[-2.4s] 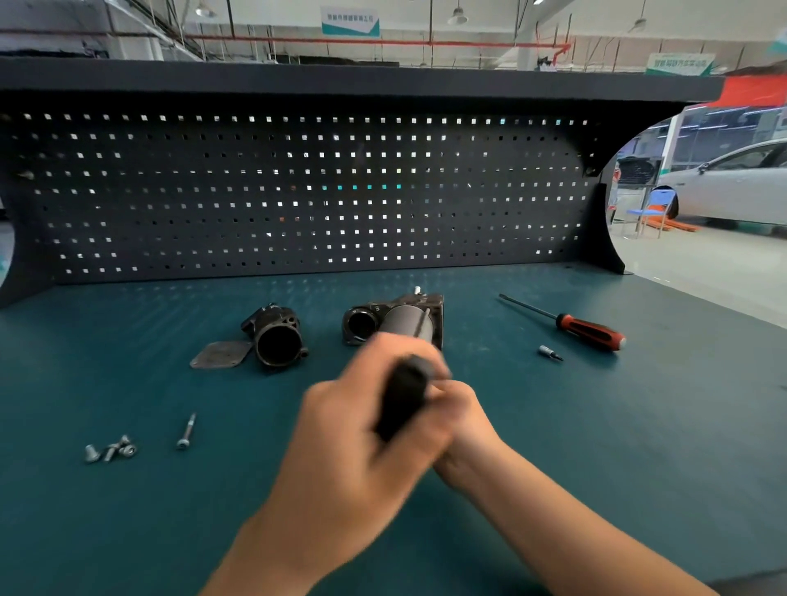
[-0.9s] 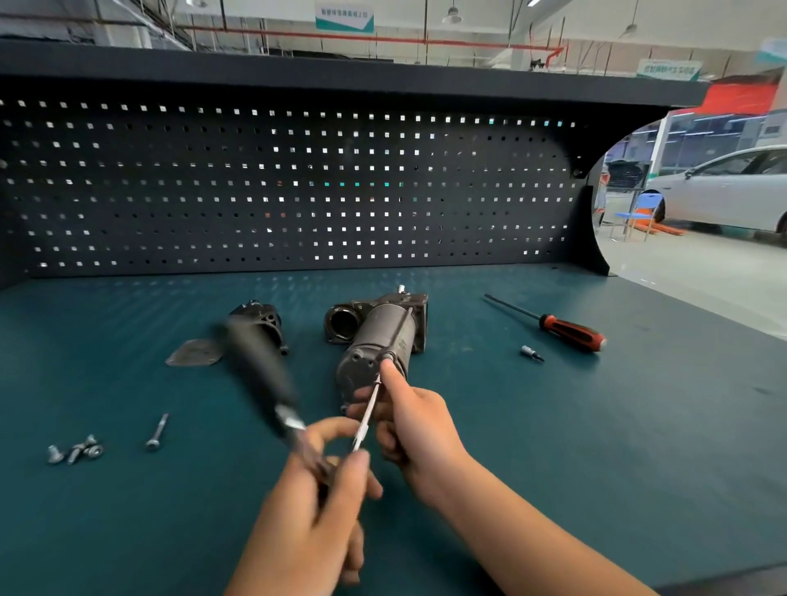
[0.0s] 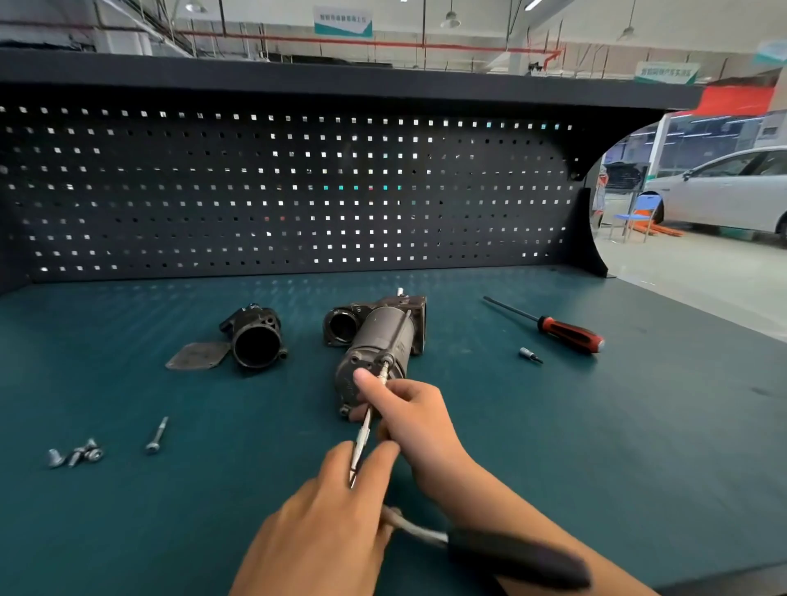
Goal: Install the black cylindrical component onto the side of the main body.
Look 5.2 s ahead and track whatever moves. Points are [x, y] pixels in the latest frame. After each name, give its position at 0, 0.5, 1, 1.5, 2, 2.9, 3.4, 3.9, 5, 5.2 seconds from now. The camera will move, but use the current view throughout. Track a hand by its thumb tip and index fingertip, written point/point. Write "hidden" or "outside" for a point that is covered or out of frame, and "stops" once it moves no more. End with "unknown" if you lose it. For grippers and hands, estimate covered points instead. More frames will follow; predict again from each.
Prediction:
ratchet wrench with black handle and extension: [418, 532] [278, 458] [316, 446] [407, 532] [252, 450] [235, 459] [418, 529] [249, 443] [409, 503] [241, 444]
left hand: [417, 479]/[421, 398] [376, 451]/[392, 420] [377, 433]/[358, 413] [381, 455]/[359, 374] [326, 414]/[384, 428] [325, 403]/[380, 418] [410, 465]/[397, 402] [338, 429]/[364, 428] [390, 446]/[362, 371] [312, 412]/[373, 418]
right hand: [357, 368]/[359, 406] [367, 366]/[346, 394] [362, 369]/[353, 396] [367, 362]/[356, 397] [370, 367]/[350, 388] [362, 369]/[349, 394] [358, 366]/[353, 403] [365, 364]/[349, 402] [363, 364]/[358, 406] [363, 364]/[348, 390]

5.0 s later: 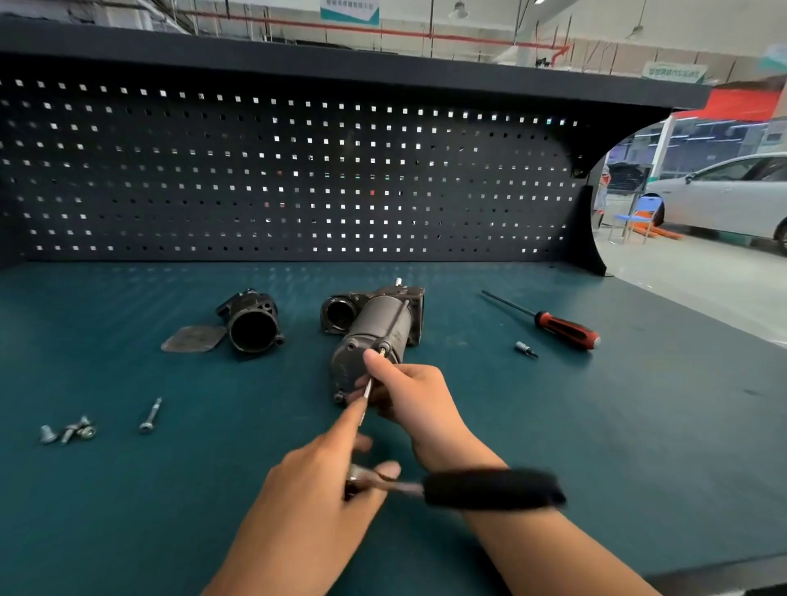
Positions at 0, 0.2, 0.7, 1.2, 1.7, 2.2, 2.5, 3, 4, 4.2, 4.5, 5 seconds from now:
ratchet wrench with black handle and extension: [401, 488] [235, 425] [423, 502] [246, 432] [366, 488] [239, 451] [321, 425] [204, 436] [242, 487] [177, 411] [179, 398] [210, 471]
grey metal starter motor body: [378, 332] [378, 332] [378, 332] [378, 332] [378, 332] [378, 332] [378, 332] [378, 332] [360, 321] [359, 322] stops
left hand: [385, 433]/[359, 357] [308, 396]/[368, 404] [403, 438]/[385, 356] [331, 394]/[376, 401] [370, 449]/[379, 368] [369, 447]/[367, 409] [328, 421]/[379, 417] [182, 418]/[257, 363] [208, 422]/[249, 399] [251, 425]/[287, 392] [237, 393]/[272, 377] [225, 411]/[257, 371]
right hand: [360, 351]/[353, 392] [360, 351]/[344, 376] [368, 347]/[359, 378] [362, 353]/[346, 377] [355, 349]/[346, 389] [361, 347]/[344, 385] [359, 354]/[341, 396] [417, 326]/[446, 300] [393, 331]/[425, 290] stops

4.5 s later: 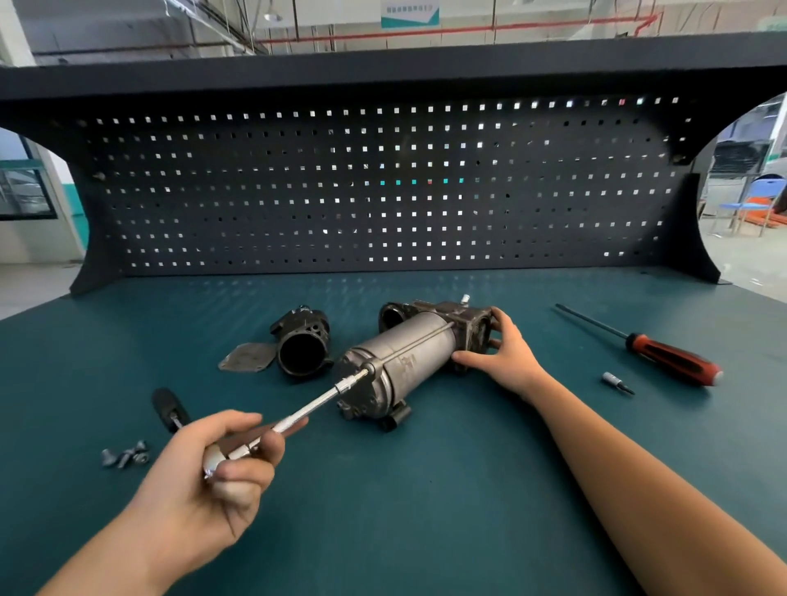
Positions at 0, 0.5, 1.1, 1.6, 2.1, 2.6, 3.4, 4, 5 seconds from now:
ratchet wrench with black handle and extension: [203, 452] [242, 525] [260, 540] [183, 425] [261, 529] [174, 431] [174, 417] [252, 493] [241, 446]
left hand: [260, 456]/[310, 419] [261, 454]/[296, 410] [266, 455]/[294, 415] [288, 444]/[305, 435] [208, 506]/[287, 412] [294, 433]/[315, 437] [297, 457]/[304, 434] [263, 472]/[306, 417] [296, 441]/[317, 401]
right hand: [450, 355]/[487, 306] [452, 355]/[490, 307] [314, 371]/[320, 408] [317, 376]/[318, 418] [334, 354]/[335, 401] [333, 371]/[340, 400] [328, 371]/[324, 394] stops

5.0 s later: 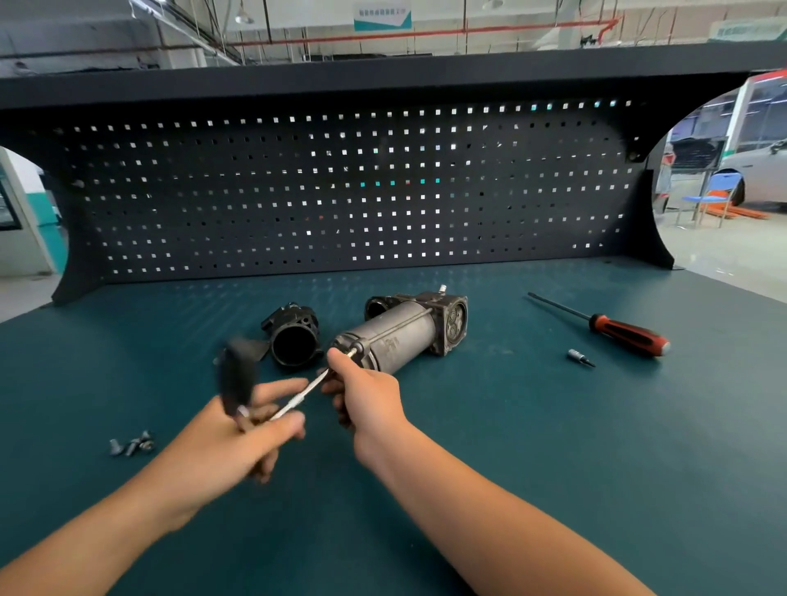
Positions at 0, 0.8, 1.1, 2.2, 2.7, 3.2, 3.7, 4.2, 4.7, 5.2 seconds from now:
ratchet wrench with black handle and extension: [246, 423] [258, 459] [227, 417] [203, 382] [217, 405] [213, 388] [196, 400] [199, 383] [250, 453] [203, 389]
left hand: [296, 417]/[313, 381] [281, 425]/[312, 398] [247, 416]/[276, 383] [297, 425]/[317, 384] [295, 407]/[304, 376] [274, 416]/[321, 404] [299, 400]/[321, 394] [282, 419]/[307, 406] [277, 407]/[312, 357] [287, 450]/[310, 399]
right hand: [324, 353]/[321, 380] [323, 353]/[318, 382] [323, 349]/[321, 372] [332, 353]/[317, 368] [325, 353]/[319, 373] [338, 352]/[315, 366] [326, 347]/[308, 368] [392, 347]/[390, 304] [396, 377]/[367, 312] [394, 376]/[359, 314]

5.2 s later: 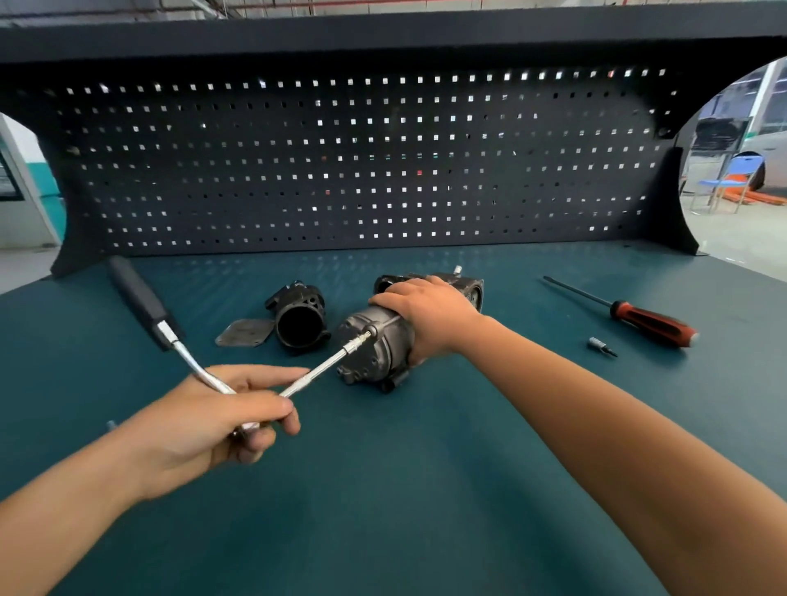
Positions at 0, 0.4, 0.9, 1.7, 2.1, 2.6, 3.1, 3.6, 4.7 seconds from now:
ratchet wrench with black handle and extension: [202, 374] [225, 403] [251, 405] [288, 447] [196, 408] [213, 370] [227, 339] [281, 391] [302, 416]
grey metal starter motor body: [402, 324] [402, 325] [402, 326] [401, 327] [401, 324] [401, 324] [405, 319] [447, 332] [485, 331]
left hand: [293, 440]/[317, 385] [273, 394]/[307, 368] [279, 406]/[307, 407] [277, 412]/[298, 390] [270, 456]/[292, 472] unknown
right hand: [404, 361]/[368, 295] [408, 363]/[371, 301] [411, 362]/[375, 305] [414, 362]/[373, 305] [425, 350]/[440, 266] [417, 371]/[416, 353] [362, 315]/[371, 312] [464, 348]/[473, 305] [508, 361]/[545, 303]

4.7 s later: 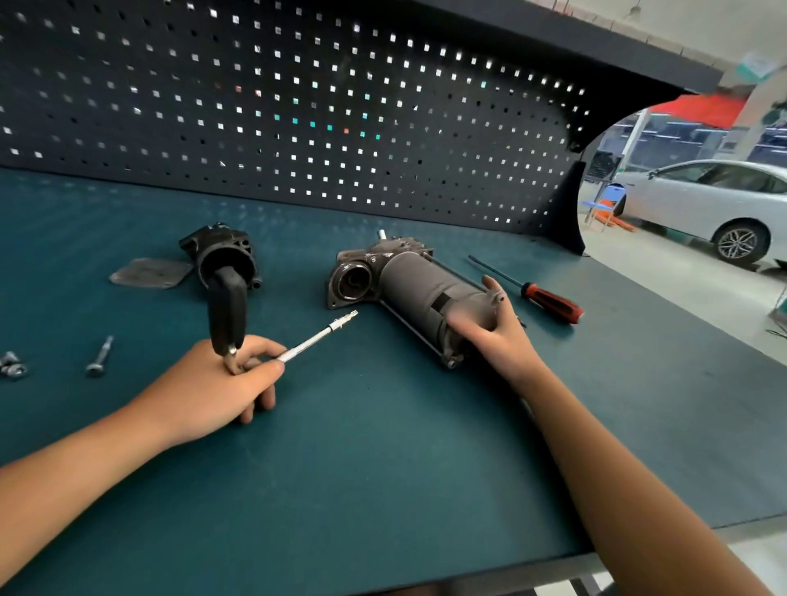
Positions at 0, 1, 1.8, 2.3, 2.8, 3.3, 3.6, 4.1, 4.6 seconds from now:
ratchet wrench with black handle and extension: [231, 362] [222, 364] [162, 339] [117, 314] [188, 380] [237, 412] [229, 384] [215, 388] [113, 334]
grey metal starter motor body: [421, 295] [368, 288] [345, 280] stops
left hand: [281, 358]/[296, 357] [246, 380]/[279, 374] [198, 369]/[231, 361] [200, 363]/[229, 356] [202, 372]/[227, 375] [223, 392]/[234, 389] [251, 370]/[241, 386] [210, 378]/[254, 345] [218, 361]/[239, 352]
right hand: [446, 320]/[477, 274] [369, 338]/[401, 272] [328, 327]/[369, 265] [330, 336]/[367, 265] [331, 333]/[367, 260] [324, 335]/[369, 262] [325, 335]/[368, 261] [325, 334]/[372, 267] [326, 333]/[370, 268]

